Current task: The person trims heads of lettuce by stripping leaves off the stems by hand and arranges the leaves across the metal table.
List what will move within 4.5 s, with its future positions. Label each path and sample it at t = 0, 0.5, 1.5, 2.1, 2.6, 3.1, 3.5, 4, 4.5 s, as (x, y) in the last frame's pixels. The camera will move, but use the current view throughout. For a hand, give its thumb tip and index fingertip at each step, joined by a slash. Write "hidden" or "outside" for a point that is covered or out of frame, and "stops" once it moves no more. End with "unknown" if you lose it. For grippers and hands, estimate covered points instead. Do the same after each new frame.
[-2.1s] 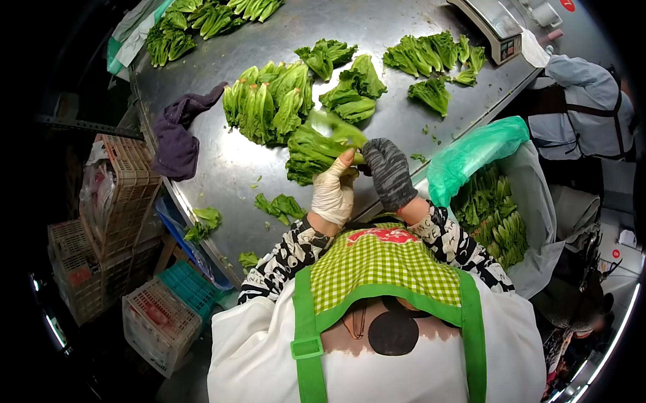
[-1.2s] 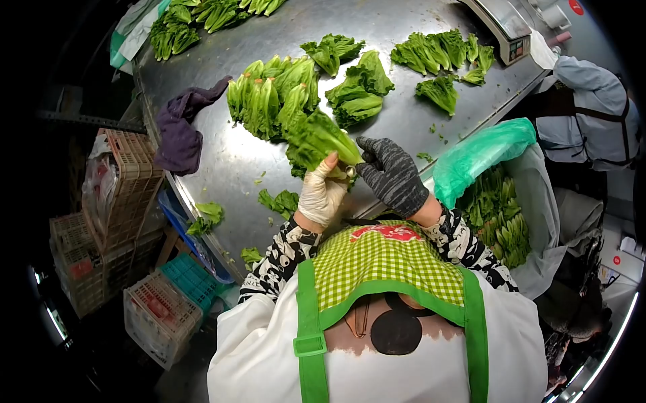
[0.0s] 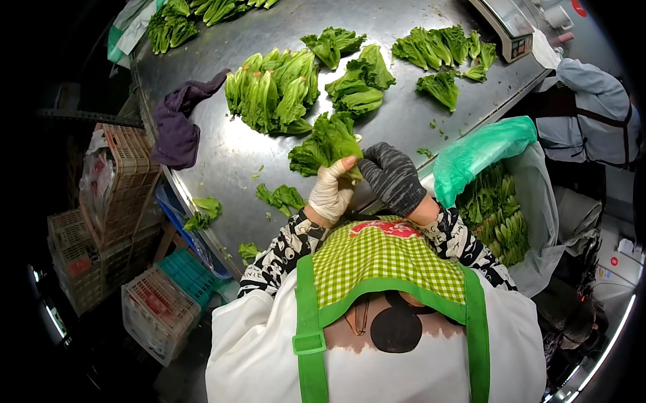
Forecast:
green lettuce head: (331, 144) (309, 145) (345, 136) (385, 101) (472, 62) (465, 82) stops
green lettuce head: (359, 100) (359, 100) (359, 100) (359, 100) (359, 100) (359, 100) (354, 104) (339, 125) (344, 126)
loose lettuce leaves: (305, 159) (305, 159) (305, 159) (305, 159) (305, 159) (275, 174) stops
left hand: (348, 155)/(345, 151) (316, 153)/(320, 136) (342, 149)/(347, 146) (389, 117)/(392, 117) (407, 154)/(399, 128) (319, 185)/(319, 179) (327, 176)/(322, 163) (340, 133)/(347, 124) (351, 141)/(358, 133)
right hand: (364, 163)/(366, 157) (379, 142)/(378, 139) (353, 165)/(356, 137) (389, 135)/(384, 129) (477, 80)/(472, 76) (443, 88)/(446, 71) (380, 116)/(379, 100) (369, 155)/(371, 130) (379, 139)/(377, 131)

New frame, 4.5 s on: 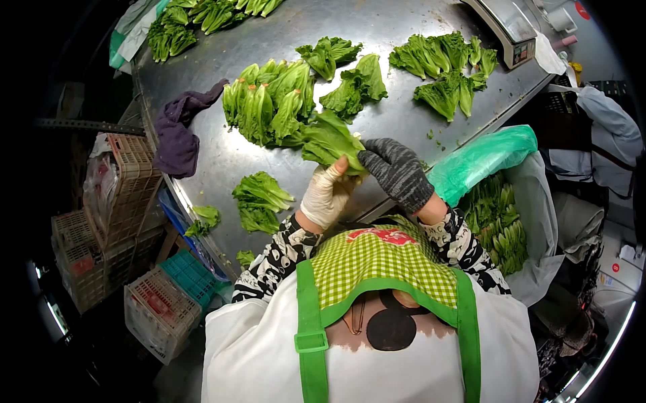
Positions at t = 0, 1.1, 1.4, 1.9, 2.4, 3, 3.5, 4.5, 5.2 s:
green lettuce head: (332, 142) (322, 144) (318, 155) (320, 151) (323, 144) (321, 150) (322, 149) (475, 88) (477, 89)
loose lettuce leaves: hidden hidden (338, 123) (353, 136) (353, 136) (353, 136) (353, 136) (343, 142) (287, 180)
left hand: (338, 158)/(346, 149) (338, 163)/(336, 152) (346, 161)/(342, 147) (328, 153)/(338, 147) (329, 152)/(340, 147) (331, 154)/(342, 149) (339, 163)/(334, 149) (369, 175)/(372, 142) (295, 200)/(298, 193)
right hand: (366, 155)/(365, 146) (355, 166)/(357, 152) (366, 144)/(363, 147) (352, 169)/(350, 146) (360, 156)/(360, 163) (385, 133)/(377, 134) (361, 160)/(354, 160) (484, 108)/(487, 100) (398, 63)/(385, 45)

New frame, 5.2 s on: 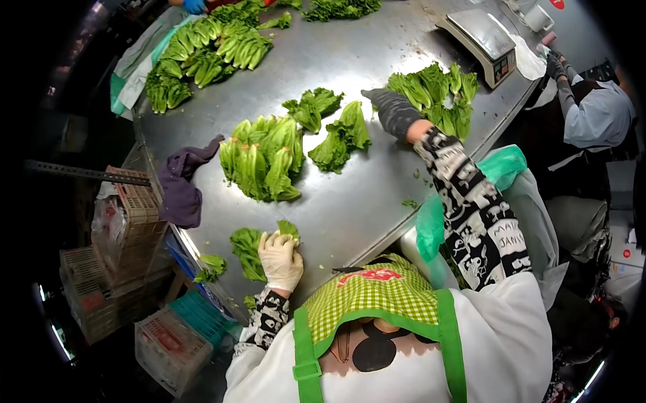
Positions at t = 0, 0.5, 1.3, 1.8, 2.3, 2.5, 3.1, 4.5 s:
green lettuce head: (353, 125) (347, 149) (278, 231) (261, 237) (271, 213) (276, 212) (269, 219) (277, 257)
loose lettuce leaves: (285, 233) (263, 249) hidden hidden hidden hidden hidden hidden
left hand: (293, 250)/(295, 244) (299, 264)/(291, 252) (295, 241)/(300, 233) (267, 250)/(272, 231) (280, 244)/(293, 224) (281, 241)/(294, 220) (275, 231)/(292, 214) (306, 257)/(297, 238)
right hand: (379, 109)/(365, 92) (376, 159)/(385, 140) (321, 232)/(319, 225) (310, 233)/(305, 218) (307, 239)/(308, 217) (313, 238)/(314, 216) (316, 239)/(314, 217) (307, 240)/(310, 227)

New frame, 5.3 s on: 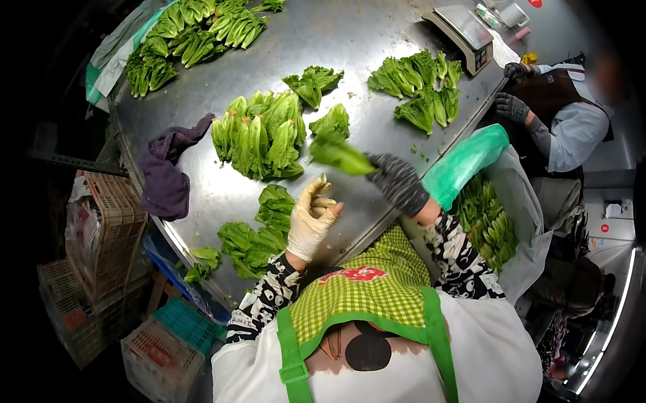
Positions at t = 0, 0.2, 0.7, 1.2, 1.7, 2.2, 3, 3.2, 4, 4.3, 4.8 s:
green lettuce head: (341, 155) (393, 118) (397, 124) stops
short leafy lettuce head: (331, 122) (331, 122) (330, 126) (312, 172) (299, 200) (285, 207) (292, 204) (296, 199) (294, 200) (295, 194) (285, 202)
broad loose lettuce leaves: (275, 207) (272, 204) (244, 229) (249, 231) stops
left hand: (339, 202)/(327, 184) (330, 215)/(325, 193) (294, 234)/(283, 242) (309, 210)/(323, 195) (302, 214)/(310, 195) (294, 219)/(296, 207) (293, 212)/(300, 200) (297, 207)/(303, 198) (316, 206)/(309, 196) (313, 202)/(309, 196) (297, 208)/(297, 199)
right hand: (370, 175)/(368, 156) (409, 140)/(412, 124) (350, 113)/(332, 97) (332, 185)/(333, 170) (334, 206)/(328, 198) (356, 166)/(350, 170) (338, 183)/(329, 190) (333, 196)/(325, 201) (326, 204)/(325, 197) (328, 197)/(329, 193) (318, 213)/(316, 192)

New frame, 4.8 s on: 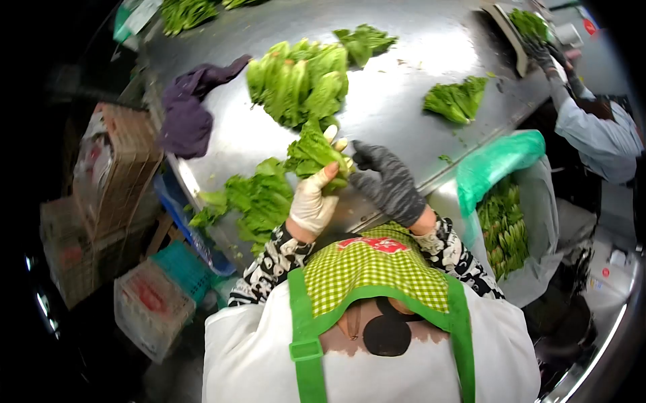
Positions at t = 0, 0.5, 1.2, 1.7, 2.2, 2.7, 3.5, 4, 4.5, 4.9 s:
short leafy lettuce head: (318, 154) (344, 158) (336, 154) (348, 135) (327, 144) (336, 145) (314, 152) (326, 151) (314, 157) (370, 118)
left hand: (331, 162)/(332, 153) (345, 163)/(350, 146) (316, 144)/(345, 129) (331, 158)/(351, 147) (317, 148)/(338, 137) (327, 156)/(342, 146) (329, 163)/(334, 142) (335, 162)/(334, 149) (332, 160)/(325, 143) (347, 161)/(347, 147)
right hand: (353, 173)/(354, 150) (396, 153)/(395, 134) (374, 165)/(370, 150) (373, 163)/(373, 140) (381, 166)/(372, 156) (367, 167)/(366, 156) (372, 155)/(369, 149) (359, 171)/(355, 165) (356, 179)/(355, 154) (398, 135)/(393, 129)

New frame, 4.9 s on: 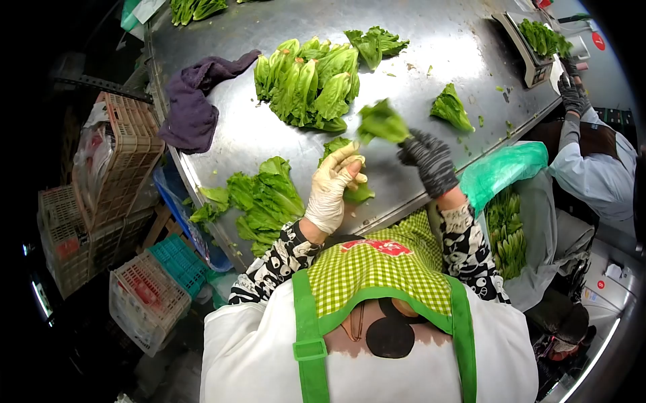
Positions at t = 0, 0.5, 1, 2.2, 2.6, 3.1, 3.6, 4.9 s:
short leafy lettuce head: (384, 123) (429, 110) (429, 110) (429, 110) (429, 110) (429, 110) (429, 110) hidden
green lettuce head: (333, 97) (333, 97) (331, 103) (330, 156) (331, 156) (331, 162) (339, 151) (434, 101)
loose lettuce leaves: (342, 166) (338, 160) (289, 177) (280, 176) stops
left hand: (357, 164)/(356, 149) (371, 193)/(382, 163) (304, 176)/(295, 162) (358, 162)/(353, 151) (349, 170)/(348, 144) (360, 172)/(356, 163) (336, 155)/(355, 151) (360, 165)/(364, 154)
right hand: (407, 140)/(403, 133) (412, 110)/(413, 92) (350, 103)/(349, 86) (381, 152)/(376, 146) (377, 166)/(372, 161) (379, 162)/(378, 148) (375, 164)/(370, 151) (451, 134)/(448, 120)

